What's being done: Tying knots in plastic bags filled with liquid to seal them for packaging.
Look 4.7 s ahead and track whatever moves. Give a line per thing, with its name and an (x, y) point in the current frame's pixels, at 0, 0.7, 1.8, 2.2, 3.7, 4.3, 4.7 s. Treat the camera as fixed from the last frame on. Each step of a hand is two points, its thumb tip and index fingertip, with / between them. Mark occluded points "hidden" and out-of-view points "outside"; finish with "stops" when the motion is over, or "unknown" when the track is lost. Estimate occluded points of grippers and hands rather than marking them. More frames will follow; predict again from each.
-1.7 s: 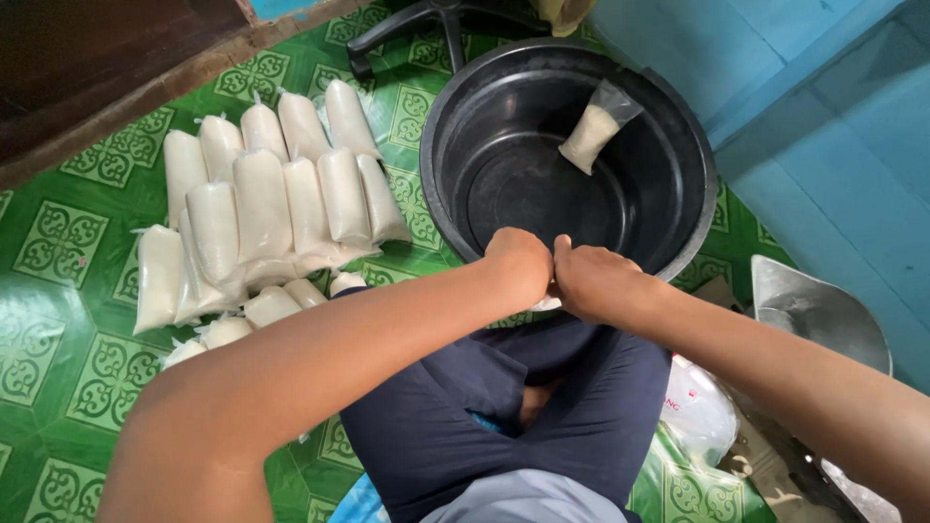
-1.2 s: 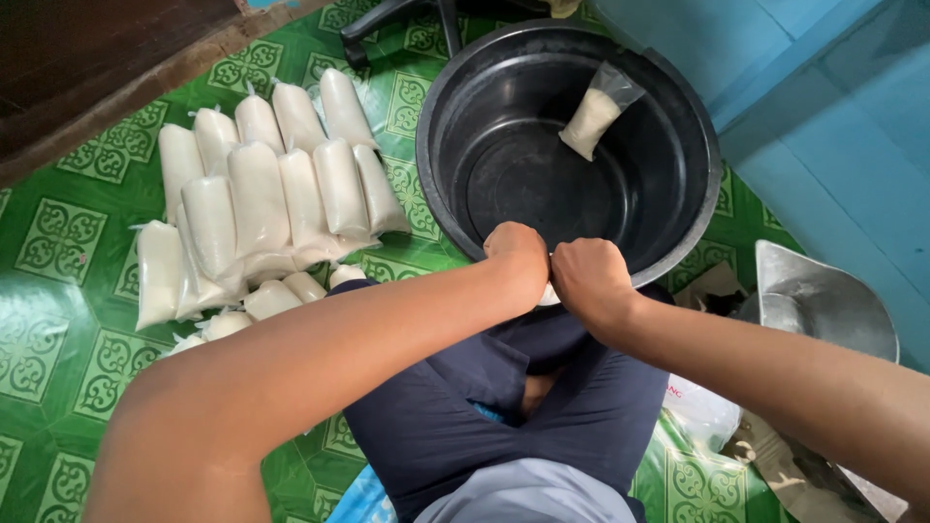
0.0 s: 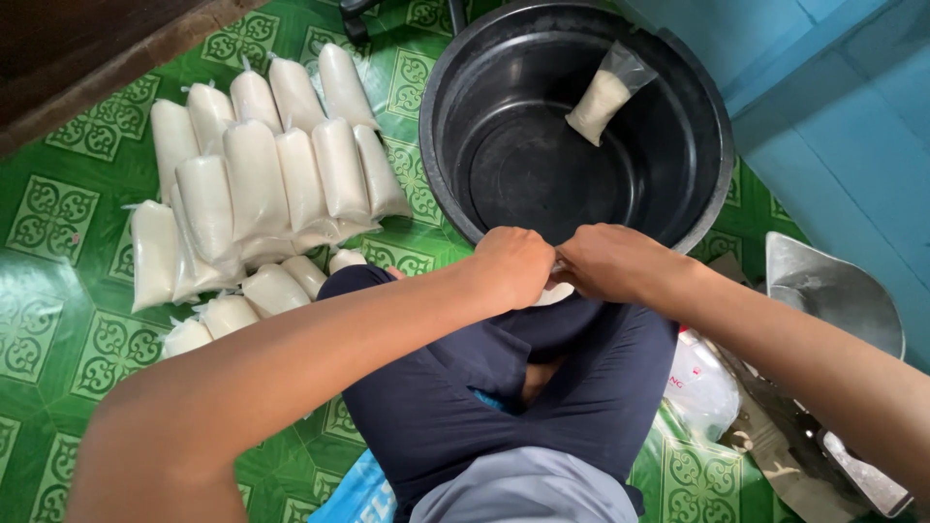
clear plastic bag with white filling: (554, 289) (556, 286) (544, 295) (549, 293) (545, 315) (538, 293) (555, 276)
left hand: (541, 277)/(530, 283) (549, 271)/(528, 271) (516, 296)/(509, 314) (513, 293)/(517, 311) (538, 299)/(527, 319) (536, 281)/(528, 299) (565, 253)/(552, 263)
right hand: (548, 281)/(583, 284) (571, 268)/(590, 278) (569, 302)/(587, 300) (579, 291)/(588, 298) (567, 300)/(600, 317) (570, 296)/(559, 309) (575, 289)/(568, 287)

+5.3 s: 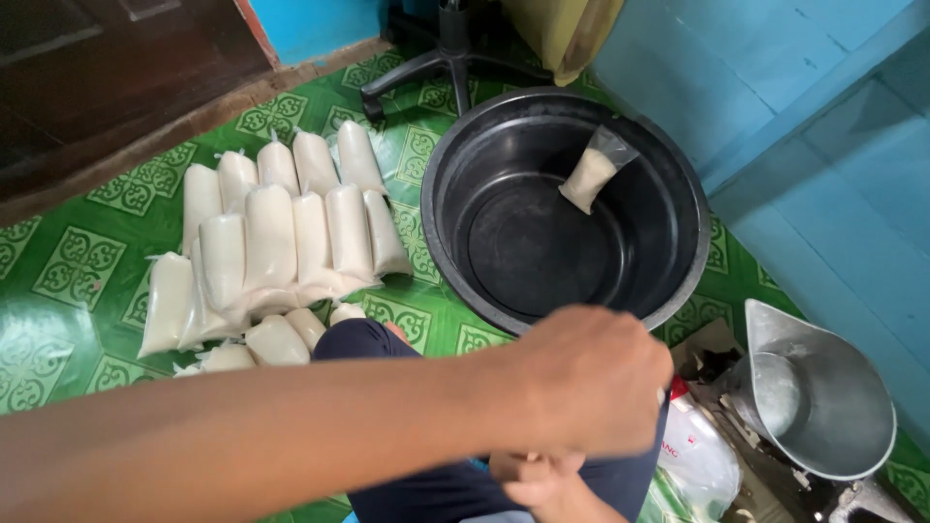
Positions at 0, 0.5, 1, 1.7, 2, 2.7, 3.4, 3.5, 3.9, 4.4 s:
clear plastic bag with white filling: (596, 385) (678, 481) (548, 377) (551, 383) (536, 384) (554, 334) (557, 297) (570, 296) (653, 391) (655, 476)
left hand: (622, 405)/(603, 405) (608, 480)/(605, 481) (509, 378)/(507, 374) (545, 364)/(529, 363) (538, 354)/(531, 363) (542, 332)/(530, 333) (567, 277)/(542, 303) (578, 283)/(553, 302) (620, 435)/(588, 422) (587, 467)/(566, 457)
right hand: (556, 442)/(566, 446) (581, 439)/(572, 438) (585, 357)/(569, 348) (597, 366)/(610, 385) (591, 372)/(593, 395) (586, 329)/(594, 344) (567, 307)/(562, 303) (570, 313)/(571, 311) (560, 383)/(566, 392) (607, 406)/(606, 408)

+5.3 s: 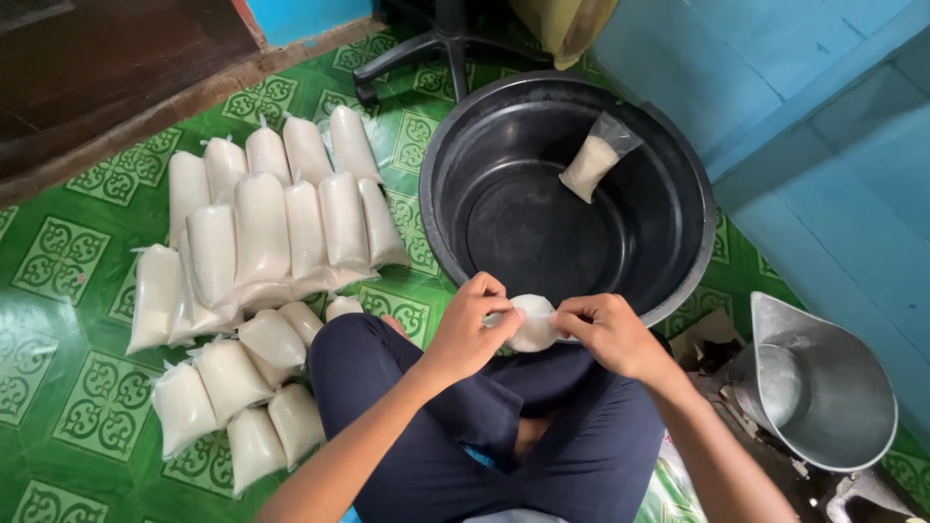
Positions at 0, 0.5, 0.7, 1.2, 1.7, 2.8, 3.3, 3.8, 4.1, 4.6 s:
left hand: (516, 318)/(504, 334) (511, 309)/(509, 336) (511, 308)/(507, 332) (515, 311)/(519, 321) (524, 305)/(513, 288) (531, 307)/(514, 294) (527, 318)/(522, 290) (526, 322)/(537, 305) (528, 311)/(546, 310) (533, 315)/(529, 322)
right hand: (558, 318)/(569, 344) (549, 313)/(556, 339) (546, 308)/(544, 333) (556, 313)/(525, 326) (543, 309)/(552, 276) (533, 308)/(529, 313) (544, 317)/(540, 321) (542, 328)/(547, 332) stops

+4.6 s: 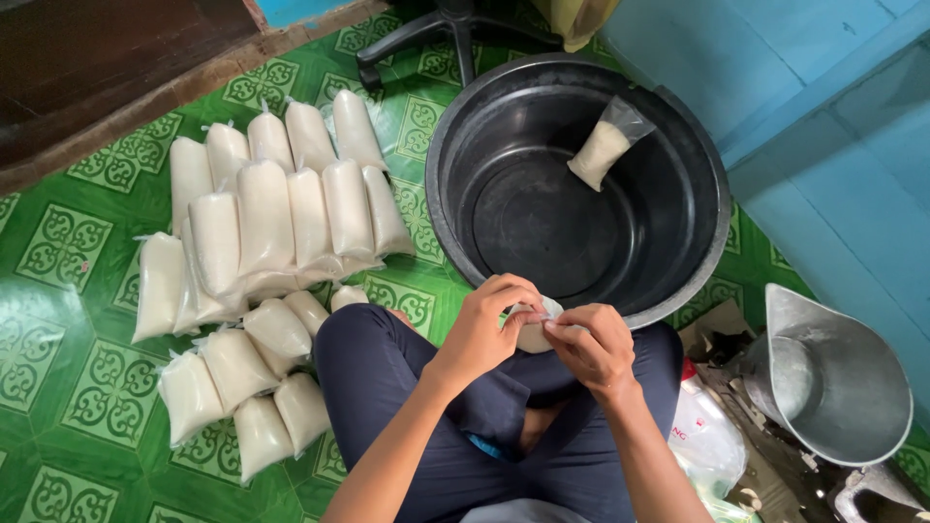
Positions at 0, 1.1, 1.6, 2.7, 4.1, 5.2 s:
left hand: (541, 311)/(538, 318) (527, 303)/(538, 286) (528, 307)/(522, 302) (539, 286)/(516, 297) (556, 301)/(535, 303) (552, 312)/(529, 308)
right hand: (547, 317)/(552, 329) (550, 316)/(545, 316) (529, 326)/(542, 316) (538, 317)/(548, 326) (559, 319)/(559, 316) (570, 325)/(563, 318)

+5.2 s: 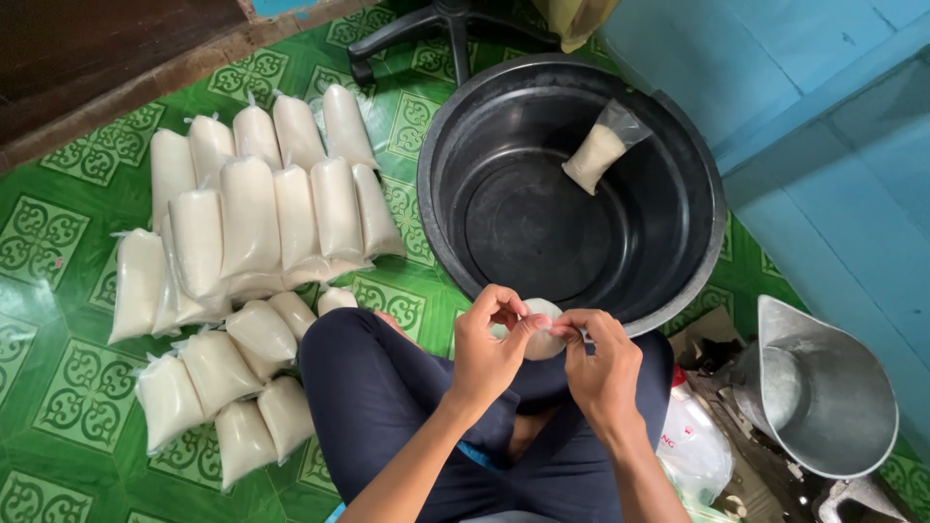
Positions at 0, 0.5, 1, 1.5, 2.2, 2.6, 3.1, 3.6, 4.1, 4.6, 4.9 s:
left hand: (550, 321)/(526, 317) (546, 323)/(540, 293) (537, 307)/(540, 327) (535, 325)/(536, 350) (523, 318)/(522, 344) (524, 319)/(526, 342) (533, 311)/(522, 320) (542, 309)/(526, 306) (549, 318)/(540, 328) (552, 318)/(543, 321) (538, 310)/(536, 310)
right hand: (566, 334)/(560, 326) (556, 309)/(556, 312) (549, 318)/(556, 318) (559, 309)/(554, 318) (562, 314)/(562, 328) (569, 310)/(566, 329) (546, 315)/(564, 331) (541, 305)/(544, 325) (559, 320)/(562, 335) (551, 302)/(552, 314) (546, 314)/(552, 312)

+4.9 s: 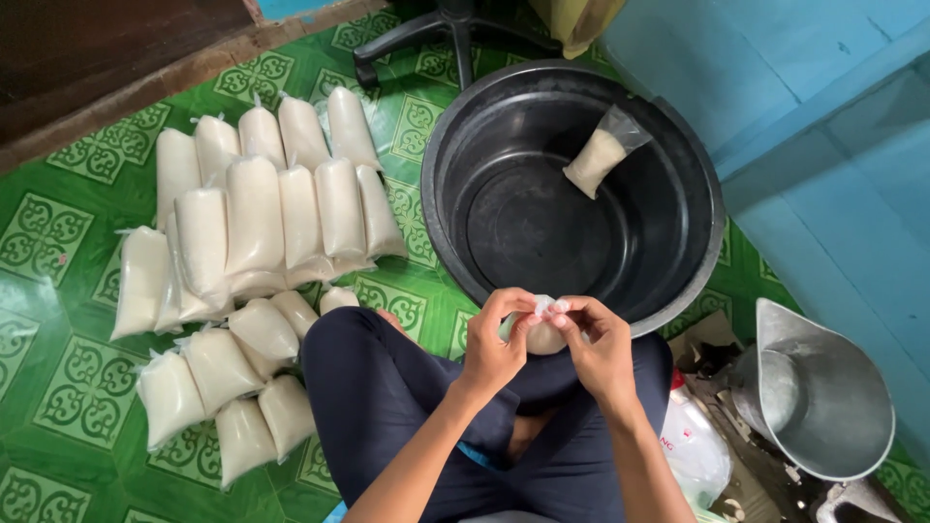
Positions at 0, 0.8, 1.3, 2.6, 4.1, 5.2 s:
left hand: (539, 310)/(537, 310) (549, 312)/(550, 311) (552, 317)/(538, 302) (544, 313)/(539, 324) (555, 331)/(551, 317) (546, 304)/(530, 323)
right hand: (546, 314)/(553, 312) (551, 317)/(551, 304) (564, 310)/(554, 322) (565, 337)/(559, 337) (558, 322)/(564, 327) (552, 328)/(560, 340)

